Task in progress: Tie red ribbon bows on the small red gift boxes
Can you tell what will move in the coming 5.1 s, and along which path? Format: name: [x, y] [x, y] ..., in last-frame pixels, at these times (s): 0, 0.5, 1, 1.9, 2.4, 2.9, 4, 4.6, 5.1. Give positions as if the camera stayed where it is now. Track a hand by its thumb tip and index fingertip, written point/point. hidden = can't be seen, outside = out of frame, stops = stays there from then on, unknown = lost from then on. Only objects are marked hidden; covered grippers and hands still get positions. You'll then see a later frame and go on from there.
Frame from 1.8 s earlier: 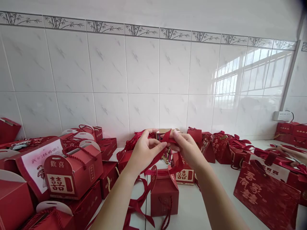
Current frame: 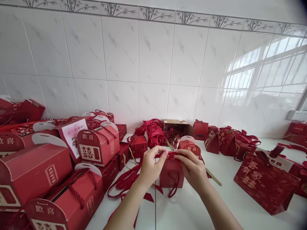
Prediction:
red satin ribbon: [170, 155] [176, 153] [175, 152] [173, 152] [172, 157] stops
left hand: [167, 151]/[169, 153] [175, 159]/[176, 151] [176, 164]/[178, 153] [144, 147]/[144, 147] [147, 149]/[144, 148] unknown
right hand: [182, 160]/[172, 157] [185, 158]/[178, 151] [185, 158]/[177, 152] [204, 151]/[206, 153] [203, 152]/[205, 155] [205, 152]/[207, 155] [181, 154]/[179, 157] [191, 151]/[196, 164] [182, 153]/[184, 157]

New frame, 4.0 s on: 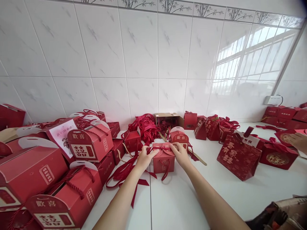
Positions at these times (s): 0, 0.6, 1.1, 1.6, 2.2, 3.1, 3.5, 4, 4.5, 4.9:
small red gift box: [164, 160] [164, 159] [164, 160] [159, 164] [167, 168] [167, 169] [167, 169] [165, 168] stops
red satin ribbon: [163, 149] [163, 149] [164, 149] [159, 151] [167, 154] [167, 146] [164, 147] stops
left hand: [157, 150]/[151, 148] [153, 148]/[147, 148] [154, 145]/[151, 142] [152, 148]/[151, 147] [155, 152]/[155, 149] [161, 153]/[165, 147] [161, 146]/[162, 146] [154, 145]/[150, 150] [158, 149]/[154, 155] [156, 145]/[155, 153]
right hand: [170, 144]/[170, 147] [179, 140]/[183, 151] [171, 143]/[173, 146] [165, 150]/[171, 150] [173, 146]/[177, 153] [171, 146]/[166, 141] [167, 150]/[164, 143] [167, 145]/[168, 149] [167, 146]/[166, 150] [167, 149]/[164, 151]

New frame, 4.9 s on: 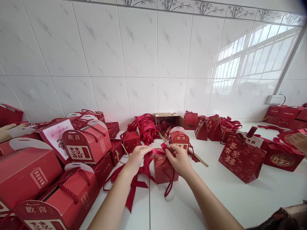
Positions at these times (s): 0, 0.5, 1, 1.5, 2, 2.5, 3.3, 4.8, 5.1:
small red gift box: [166, 168] [165, 171] [164, 169] [165, 171] [164, 171] [165, 171] [160, 172] [161, 175] [160, 175]
red satin ribbon: [162, 149] [160, 157] [161, 149] [164, 147] [162, 148] [162, 149] [164, 151] [161, 154] [159, 156]
left hand: [155, 146]/[154, 154] [160, 151]/[162, 156] [150, 139]/[157, 141] [162, 149]/[162, 148] [164, 152]/[163, 148] [163, 151]/[163, 149] [163, 153]/[165, 154] [158, 155]/[161, 152] [159, 154]/[160, 153]
right hand: [166, 150]/[163, 152] [162, 156]/[156, 154] [163, 150]/[166, 160] [165, 149]/[169, 145] [166, 149]/[162, 147] [164, 151]/[163, 152] [167, 145]/[163, 155] [164, 154]/[161, 151] [167, 155]/[157, 152]

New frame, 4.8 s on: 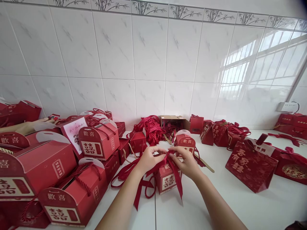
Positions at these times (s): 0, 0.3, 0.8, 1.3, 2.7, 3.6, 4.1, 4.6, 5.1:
red satin ribbon: [168, 155] [167, 157] [162, 161] [165, 160] [167, 159] [167, 158] [170, 158] stops
left hand: [165, 156]/[168, 153] [166, 154]/[167, 154] [164, 151]/[164, 151] [162, 155]/[164, 153] [165, 156]/[160, 160] [170, 155]/[169, 156] [172, 158]/[168, 161] [171, 156]/[169, 157] [173, 156]/[170, 158]
right hand: [171, 155]/[168, 151] [174, 156]/[165, 153] [175, 163]/[160, 162] [176, 163]/[163, 166] [173, 157]/[164, 166] [174, 155]/[169, 161] [176, 152]/[182, 153] [178, 150]/[179, 149] [178, 149]/[185, 148]

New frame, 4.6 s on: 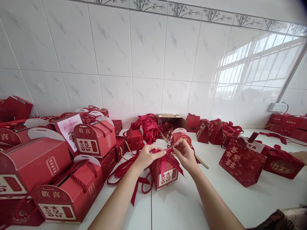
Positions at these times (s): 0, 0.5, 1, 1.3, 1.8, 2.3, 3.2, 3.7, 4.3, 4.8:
small red gift box: [164, 172] [165, 171] [166, 171] [163, 166] [158, 162] [158, 162] [158, 161] [157, 159] [208, 128] [215, 145]
red satin ribbon: [166, 154] [167, 153] [167, 154] [166, 151] [159, 148] [159, 149] [158, 149] [157, 149] [199, 129] [219, 139]
left hand: [167, 153]/[165, 154] [169, 153]/[166, 156] [168, 154]/[166, 156] [163, 150]/[163, 151] [159, 147]/[156, 148] stops
right hand: [174, 148]/[176, 147] [174, 146]/[181, 145] [174, 145]/[183, 147] [175, 145]/[179, 144] [164, 157]/[161, 155] [162, 159]/[158, 160] [175, 145]/[170, 141] [156, 172]/[167, 146] [189, 139]/[211, 138] [181, 142]/[195, 134]

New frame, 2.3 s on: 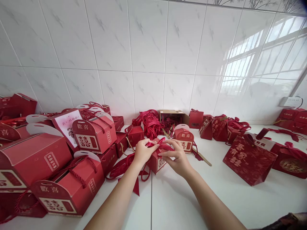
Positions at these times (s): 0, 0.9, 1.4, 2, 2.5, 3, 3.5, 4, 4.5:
small red gift box: [158, 158] [158, 157] [157, 155] [211, 124] [219, 142] stops
red satin ribbon: [160, 146] [159, 145] [157, 145] [201, 125] [224, 136] stops
small red gift box: [183, 138] [183, 138] [183, 138] [183, 138] [183, 140] [167, 139] stops
red satin ribbon: hidden hidden hidden [123, 166] [123, 166] [123, 166] [123, 166] [122, 167] [133, 165]
right hand: [162, 156]/[158, 156] [176, 142]/[171, 137] [156, 168]/[167, 142] [192, 136]/[214, 135] [182, 139]/[197, 131] [188, 139]/[182, 141] [177, 142]/[177, 140] [166, 150]/[165, 153] [162, 151]/[160, 151]

